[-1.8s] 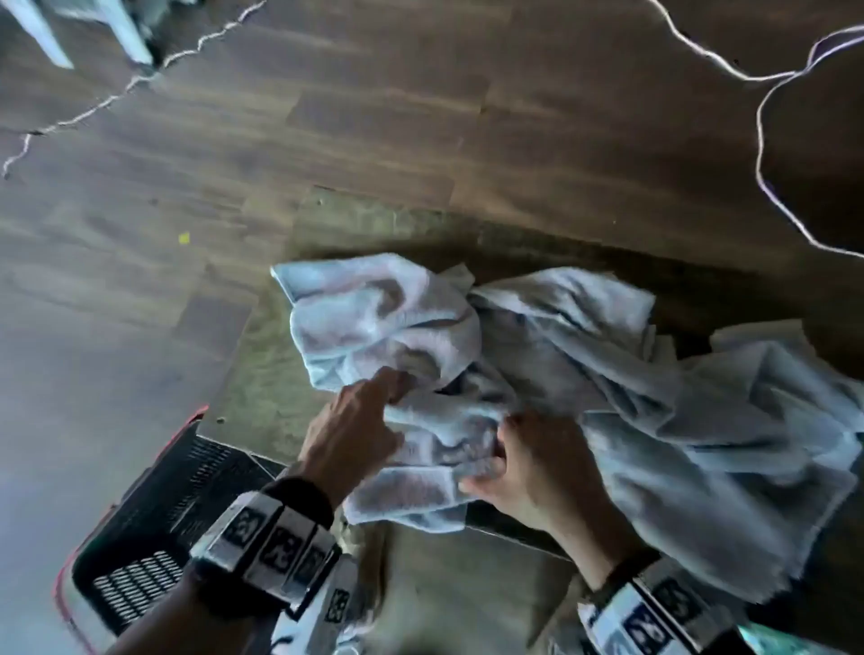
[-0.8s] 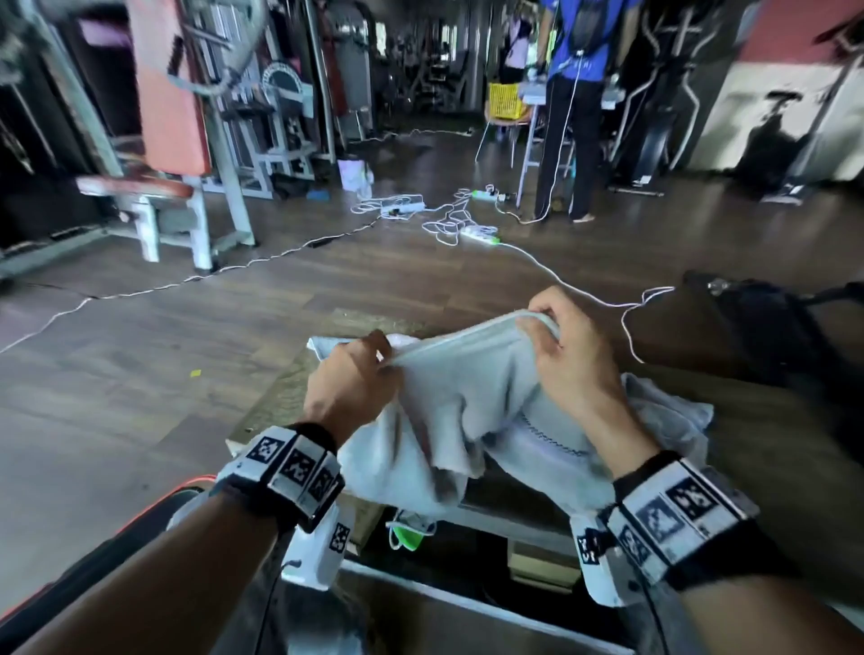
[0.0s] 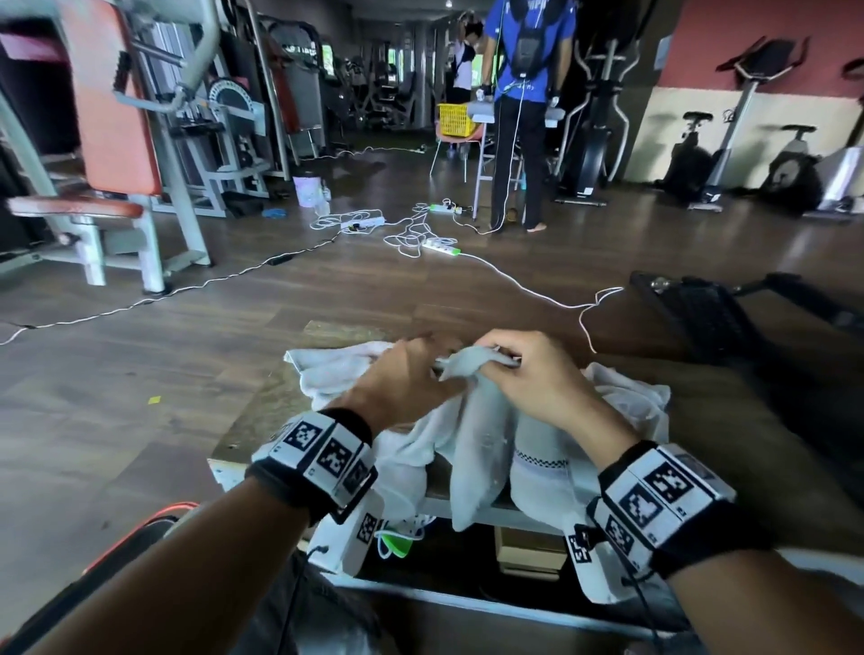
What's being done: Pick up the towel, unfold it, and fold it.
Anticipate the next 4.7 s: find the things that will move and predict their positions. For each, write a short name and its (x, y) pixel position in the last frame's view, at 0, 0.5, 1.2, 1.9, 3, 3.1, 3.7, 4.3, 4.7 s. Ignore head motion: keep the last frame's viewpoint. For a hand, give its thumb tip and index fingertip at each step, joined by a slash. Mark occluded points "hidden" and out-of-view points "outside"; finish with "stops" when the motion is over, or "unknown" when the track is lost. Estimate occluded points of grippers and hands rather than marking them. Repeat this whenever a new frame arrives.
small white towel with checkered stripe: (479, 432) (462, 435) (453, 445) (438, 437) (415, 442) (414, 435) (428, 445) (455, 392) (468, 434)
left hand: (467, 383)/(464, 364) (444, 415)/(439, 357) (456, 442)/(452, 401) (433, 393)/(428, 372) (364, 387)/(365, 399) (349, 378)/(351, 391) (392, 450)/(396, 442) (424, 405)/(436, 404) (439, 418)/(436, 418)
right hand: (487, 366)/(470, 365) (511, 390)/(525, 410) (488, 430)/(491, 445) (462, 421)/(476, 435) (488, 412)/(484, 404) (492, 416)/(489, 406) (480, 425)/(473, 416) (480, 422)/(472, 417) (499, 415)/(502, 426)

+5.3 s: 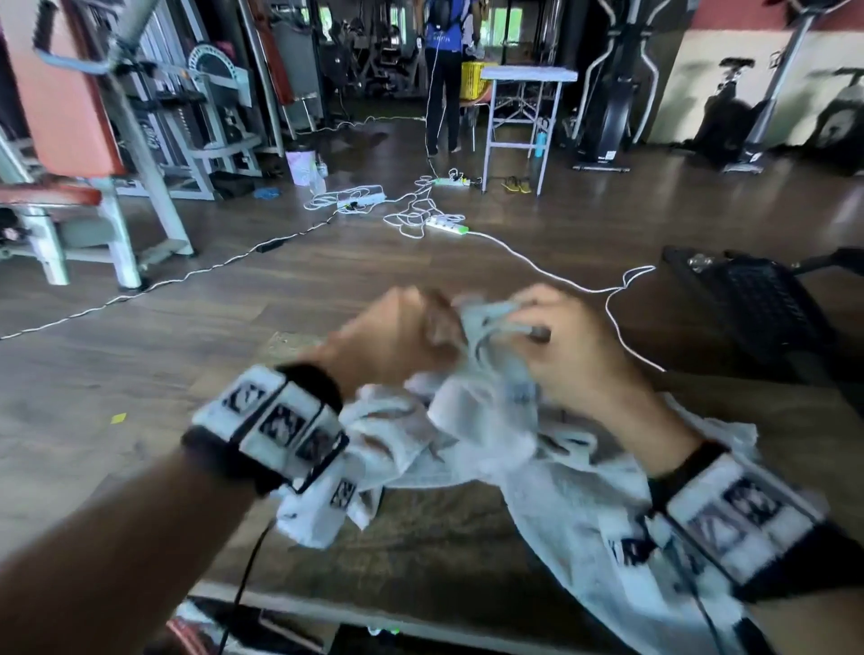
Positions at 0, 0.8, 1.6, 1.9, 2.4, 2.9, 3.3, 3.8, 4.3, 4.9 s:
small white towel with checkered stripe: (483, 378) (480, 264) (462, 334) (478, 452) (442, 545) (450, 437) (449, 468) (436, 450) (428, 522) (397, 506)
left hand: (446, 350)/(453, 353) (396, 179)/(389, 189) (286, 258)/(276, 292) (219, 307)/(190, 367) (300, 459)/(303, 478) (373, 317)/(366, 327) (379, 370)/(382, 369) (346, 380)/(334, 375) (324, 614)/(318, 600) (347, 556)/(340, 544)
right hand: (506, 339)/(493, 344) (615, 231)/(609, 223) (641, 301)/(653, 340) outside/(836, 347) (607, 489)/(614, 513) (545, 324)/(550, 337) (536, 384)/(526, 393) (540, 422)/(548, 427) (506, 478)/(517, 485) (441, 437)/(445, 446)

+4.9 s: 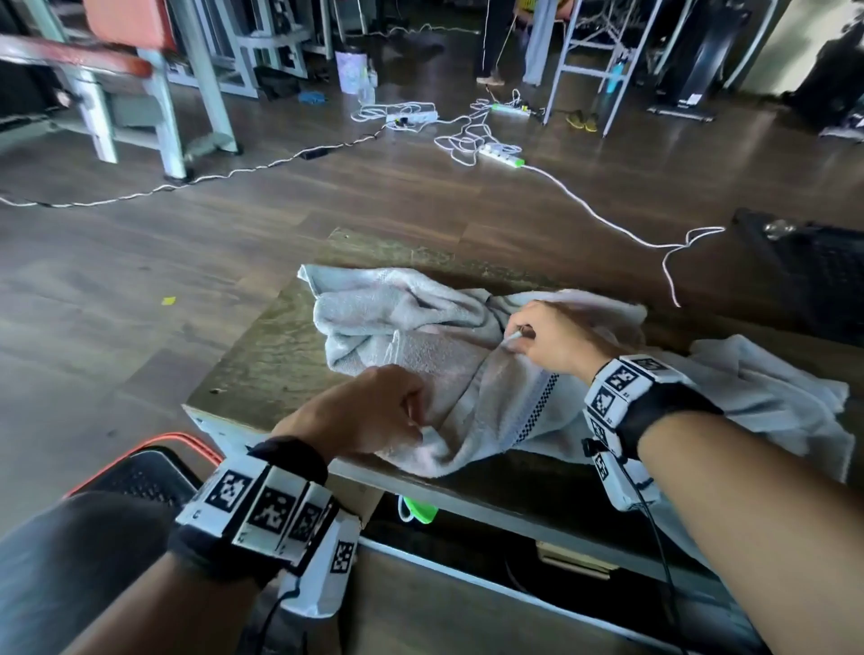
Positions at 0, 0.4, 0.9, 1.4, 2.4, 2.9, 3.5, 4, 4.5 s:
small white towel with checkered stripe: (466, 402) (488, 391) (528, 429) (484, 414) (481, 414) (478, 415) (479, 415) (485, 416) (495, 417)
left hand: (420, 436)/(414, 423) (400, 421)/(397, 410) (420, 464)/(421, 438) (563, 455)/(587, 437) (577, 436)/(590, 429) (584, 442)/(588, 442) (590, 446)/(588, 446) (596, 454)/(601, 455) (625, 474)/(608, 460)
right hand: (509, 348)/(515, 356) (566, 324)/(562, 322) (666, 477)/(656, 471) (586, 471)/(589, 460) (605, 442)/(608, 436) (607, 441)/(608, 440) (606, 440)/(605, 437) (617, 445)/(610, 423) (634, 448)/(634, 444)

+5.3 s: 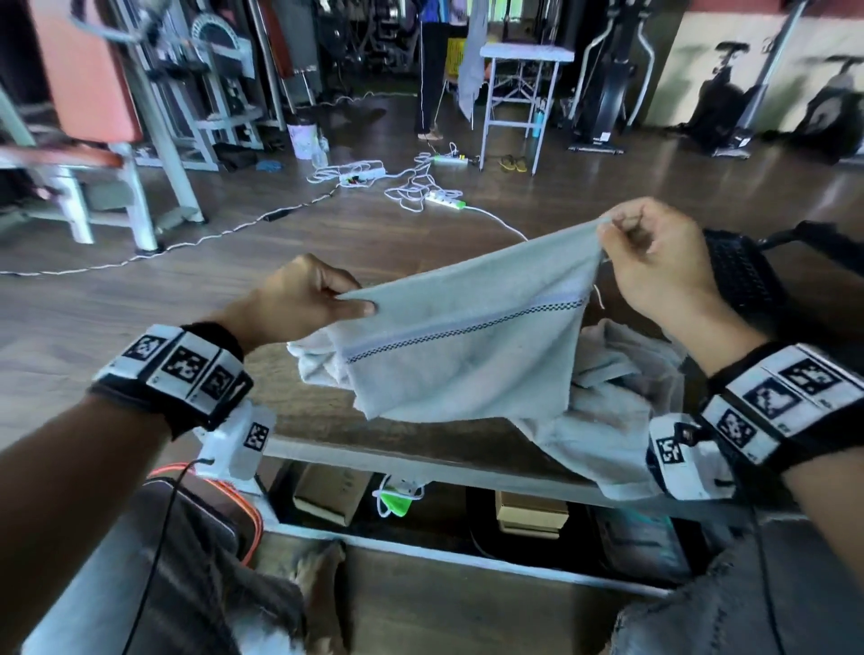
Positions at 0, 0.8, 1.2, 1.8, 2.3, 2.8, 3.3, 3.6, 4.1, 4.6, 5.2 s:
small white towel with checkered stripe: (473, 344) (435, 302) (424, 262) (415, 410) (416, 386) (416, 379) (424, 295) (422, 403) (426, 407) (428, 408) (428, 424)
left hand: (373, 308)/(367, 314) (312, 217)/(310, 202) (295, 195)/(296, 188) (298, 448)/(302, 438) (338, 341)/(334, 341) (333, 345)/(333, 335) (316, 321)/(315, 302) (326, 451)/(318, 439) (326, 428)/(301, 445) (384, 442)/(382, 422) (427, 418)/(424, 381)
right hand: (605, 224)/(597, 223) (581, 186)/(569, 183) (574, 193)/(564, 194) (526, 417)/(521, 423) (512, 339)/(508, 345) (506, 335)/(497, 327) (546, 312)/(533, 305) (527, 446)/(522, 442) (536, 428)/(545, 444) (485, 458)/(484, 445) (435, 429)/(437, 392)

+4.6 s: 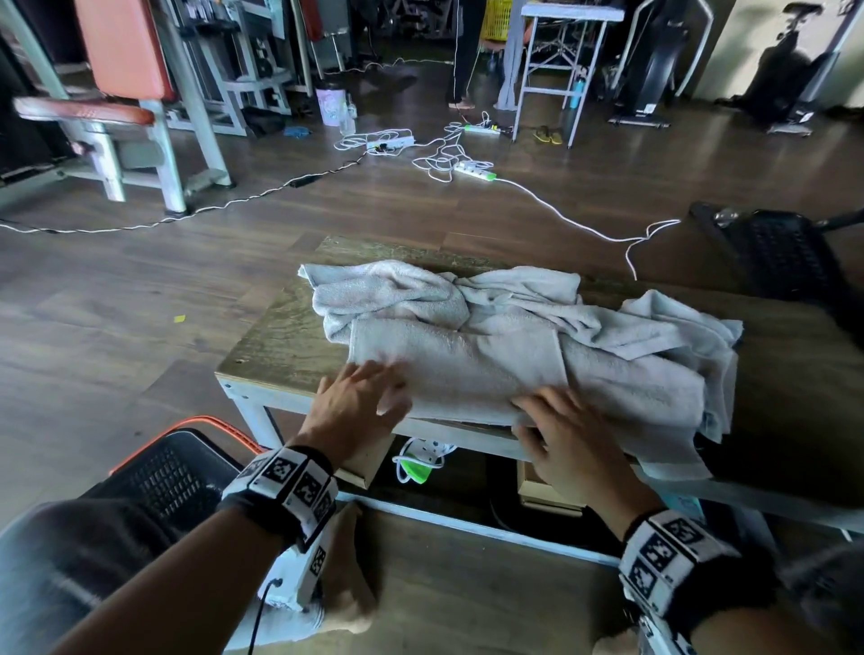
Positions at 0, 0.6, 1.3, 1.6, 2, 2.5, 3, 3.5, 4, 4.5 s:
small white towel with checkered stripe: (459, 371) (458, 389) (454, 391) (444, 392) (450, 392) (469, 388) (522, 392) (507, 394) stops
left hand: (412, 403)/(409, 383) (457, 382)/(455, 344) (396, 377)/(392, 342) (369, 375)/(347, 348) (371, 384)/(331, 390) (421, 316)/(417, 331) (513, 457)/(523, 382) (487, 393)/(487, 347) (500, 377)/(492, 344) (488, 375)/(486, 344)
right hand: (518, 425)/(516, 413) (465, 393)/(468, 357) (502, 389)/(525, 348) (503, 388)/(526, 349) (506, 387)/(528, 351) (519, 372)/(523, 359) (548, 396)/(555, 380) (524, 385)/(521, 353) (513, 384)/(515, 352) (514, 385)/(522, 347)

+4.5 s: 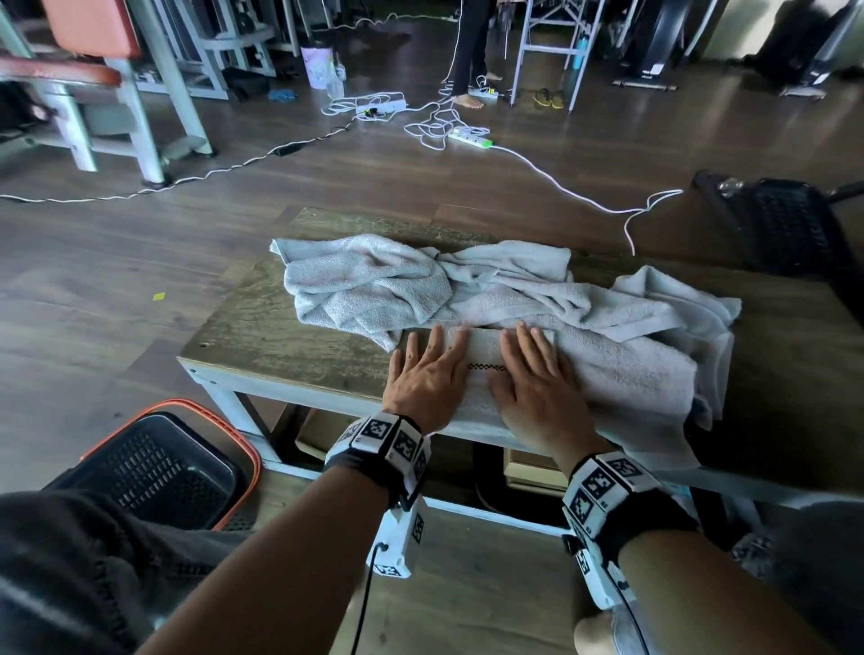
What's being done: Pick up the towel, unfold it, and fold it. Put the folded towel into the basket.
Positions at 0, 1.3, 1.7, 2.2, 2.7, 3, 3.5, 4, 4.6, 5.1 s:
small white towel with checkered stripe: (483, 378) (445, 327) (278, 326) (130, 403) (94, 530) (91, 568) (83, 588) (87, 570) hidden hidden
left hand: (467, 359)/(467, 325) (426, 317)/(427, 310) (235, 321)/(231, 323) (86, 406)/(35, 414) (63, 555)/(66, 556) (59, 592)/(74, 581) (56, 607)/(65, 610) (72, 559)/(71, 576) (29, 392)/(55, 383) (218, 328)/(236, 329)
right hand: (494, 369)/(505, 328) (483, 296)/(506, 304) (332, 308)/(345, 287) (187, 360)/(187, 349) (110, 494)/(116, 495) (95, 541)/(115, 545) (91, 567)/(107, 558) (72, 526)/(88, 528) (81, 363)/(100, 372) (298, 322)/(314, 314)

